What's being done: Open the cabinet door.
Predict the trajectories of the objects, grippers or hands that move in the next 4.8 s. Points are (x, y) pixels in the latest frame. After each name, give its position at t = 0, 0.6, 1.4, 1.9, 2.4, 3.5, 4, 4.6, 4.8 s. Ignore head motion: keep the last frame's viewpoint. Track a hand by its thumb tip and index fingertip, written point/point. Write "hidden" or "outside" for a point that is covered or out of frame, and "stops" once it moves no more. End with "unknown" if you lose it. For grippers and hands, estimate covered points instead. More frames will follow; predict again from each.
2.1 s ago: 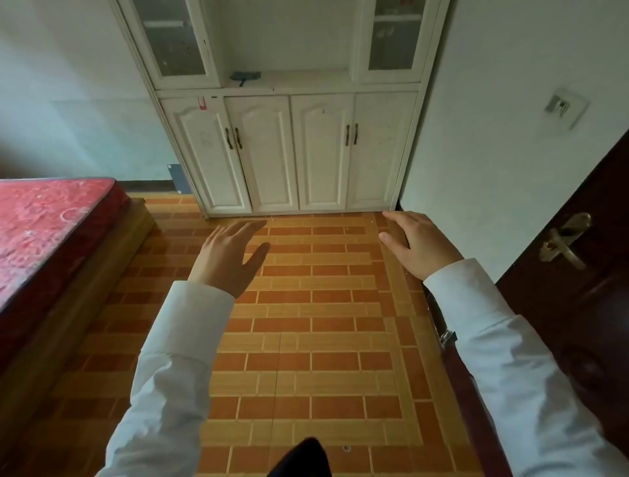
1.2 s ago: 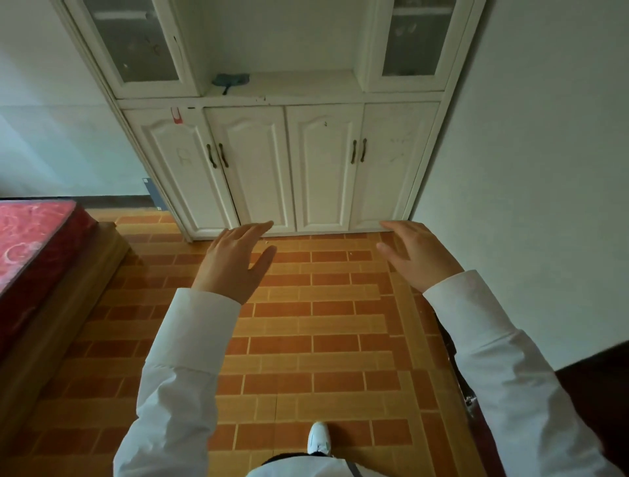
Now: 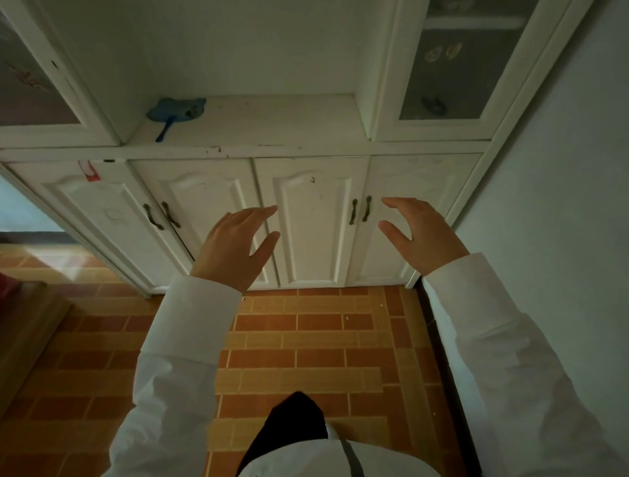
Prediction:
white cabinet door with glass pane and stickers: (460, 59) (460, 59) (460, 59) (460, 59) (460, 59) outside outside outside outside
left hand: (276, 233)/(275, 206) (284, 138)/(284, 124) (323, 71)/(326, 58) outside outside outside outside outside outside
right hand: (382, 222)/(384, 200) (356, 137)/(359, 124) (380, 71)/(388, 57) outside outside outside outside outside outside

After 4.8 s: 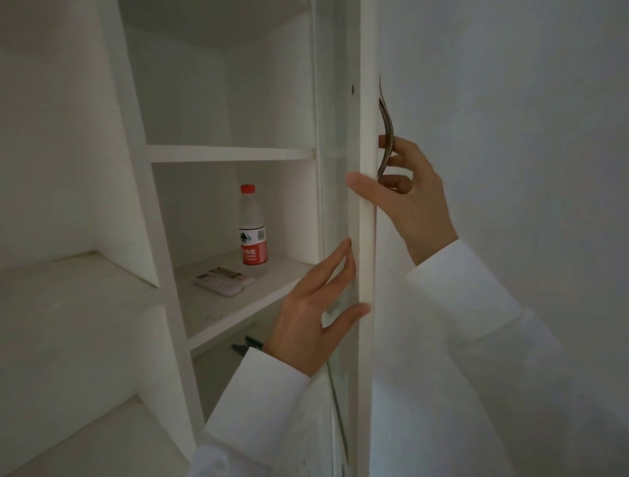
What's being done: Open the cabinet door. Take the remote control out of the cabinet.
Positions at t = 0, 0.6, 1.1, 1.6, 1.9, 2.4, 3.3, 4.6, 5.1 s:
white cabinet door with glass pane and stickers: (346, 211) (402, 197) (432, 190) (451, 194) (466, 190) stops
white remote with small screen: (218, 283) (218, 283) (218, 283) (218, 283) (218, 283) (218, 283) (218, 283) (228, 280) (262, 330)
white remote with many colored buttons: (232, 276) (232, 276) (232, 276) (232, 276) (232, 276) (232, 276) (232, 276) (240, 271) (266, 312)
left hand: (368, 304)/(353, 252) (460, 290)/(446, 240) (488, 262)/(475, 224) (487, 258)/(477, 223) (474, 257)/(469, 221) (379, 272)/(365, 246) (220, 282)/(202, 288) (239, 286)/(228, 284) (281, 344)/(263, 337)
right hand: (346, 173)/(371, 136) (471, 169)/(489, 130) (503, 167)/(516, 135) (502, 167)/(511, 136) (508, 166)/(525, 131) (414, 213)/(405, 186) (248, 267)/(251, 271) (250, 282)/(248, 280) (297, 330)/(284, 325)

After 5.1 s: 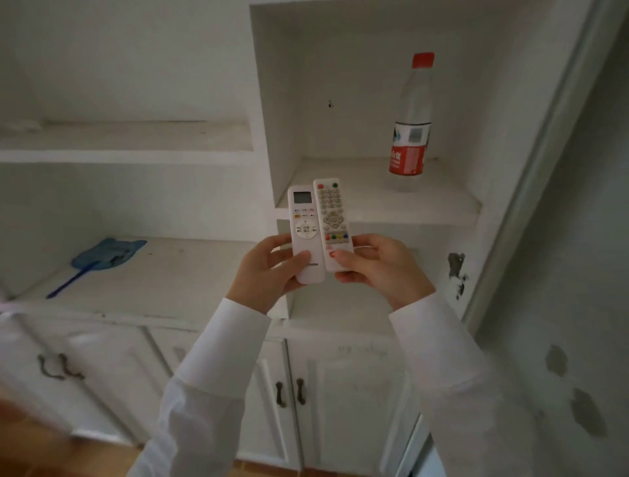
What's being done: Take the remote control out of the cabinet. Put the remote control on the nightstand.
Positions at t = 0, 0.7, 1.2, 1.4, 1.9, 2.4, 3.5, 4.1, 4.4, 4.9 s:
white remote with small screen: (306, 233) (200, 364) (102, 457) outside outside hidden hidden hidden hidden hidden
white remote with many colored buttons: (333, 222) (238, 347) (149, 423) (114, 446) outside outside hidden hidden hidden hidden
left hand: (305, 255)/(301, 240) (203, 397)/(200, 366) outside/(102, 466) outside outside unknown
right hand: (334, 256)/(339, 245) (242, 392)/(250, 371) (155, 476)/(165, 448) outside/(135, 468) outside outside unknown

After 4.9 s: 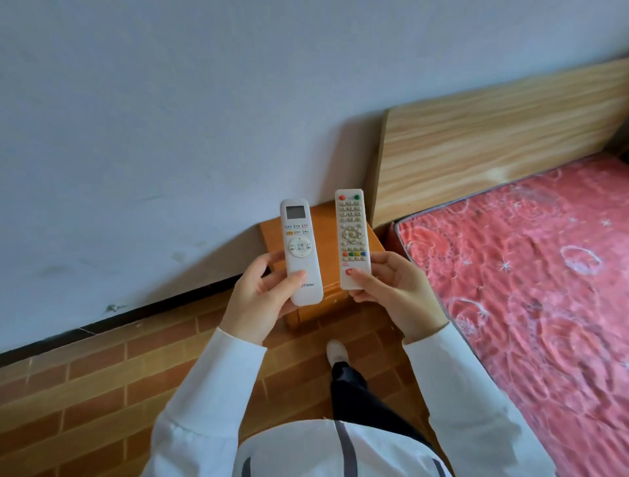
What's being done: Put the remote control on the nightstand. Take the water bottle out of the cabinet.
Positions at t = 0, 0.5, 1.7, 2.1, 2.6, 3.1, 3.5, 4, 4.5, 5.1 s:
white remote with small screen: (302, 251) (307, 168) (287, 244) (289, 249) (289, 251) (290, 249) (290, 249) (290, 249) hidden hidden
white remote with many colored buttons: (352, 238) (336, 159) (298, 241) (298, 247) (299, 249) (300, 245) (300, 245) (300, 245) hidden hidden
left hand: (304, 272)/(291, 249) (313, 177)/(298, 169) (292, 249)/(283, 249) (294, 255)/(285, 253) (294, 257)/(284, 255) (286, 239)/(279, 236) (267, 205)/(263, 200) (254, 212)/(246, 203) (177, 286)/(158, 278) outside
right hand: (350, 270)/(356, 258) (341, 175)/(343, 172) (300, 249)/(305, 246) (302, 257)/(307, 251) (304, 257)/(306, 253) (307, 234)/(308, 228) (309, 193)/(307, 185) (309, 187)/(304, 176) (232, 223)/(219, 212) outside

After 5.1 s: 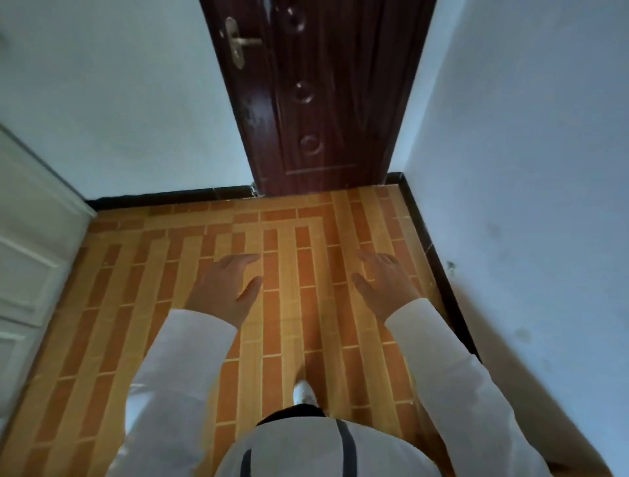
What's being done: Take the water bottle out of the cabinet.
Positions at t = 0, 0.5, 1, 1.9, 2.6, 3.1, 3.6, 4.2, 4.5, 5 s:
left hand: (258, 275)/(258, 254) (167, 222)/(163, 207) (124, 138)/(111, 130) outside outside outside outside outside outside outside
right hand: (353, 270)/(356, 247) (244, 195)/(241, 182) (176, 111)/(169, 104) (9, 63)/outside outside outside outside outside outside outside

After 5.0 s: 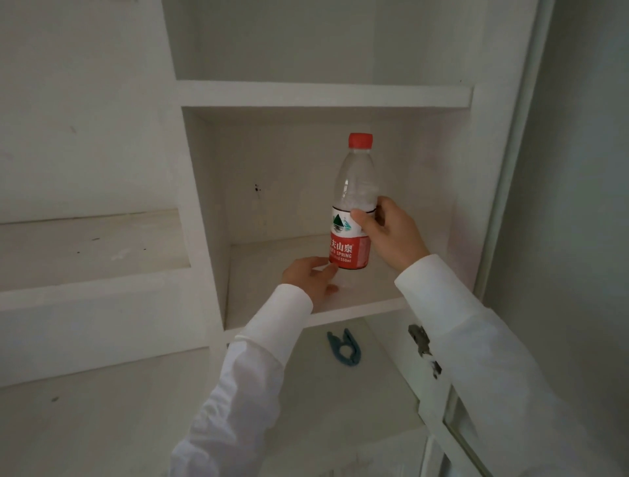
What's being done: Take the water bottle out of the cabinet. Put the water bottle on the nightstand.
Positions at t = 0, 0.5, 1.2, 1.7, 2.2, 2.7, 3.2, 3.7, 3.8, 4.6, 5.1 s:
water bottle with red cap and label: (353, 207) (334, 271) outside outside hidden hidden hidden hidden hidden hidden hidden
left hand: (335, 264)/(330, 259) (309, 350)/(315, 342) outside outside unknown
right hand: (355, 210)/(360, 204) (337, 278)/(339, 265) outside outside unknown

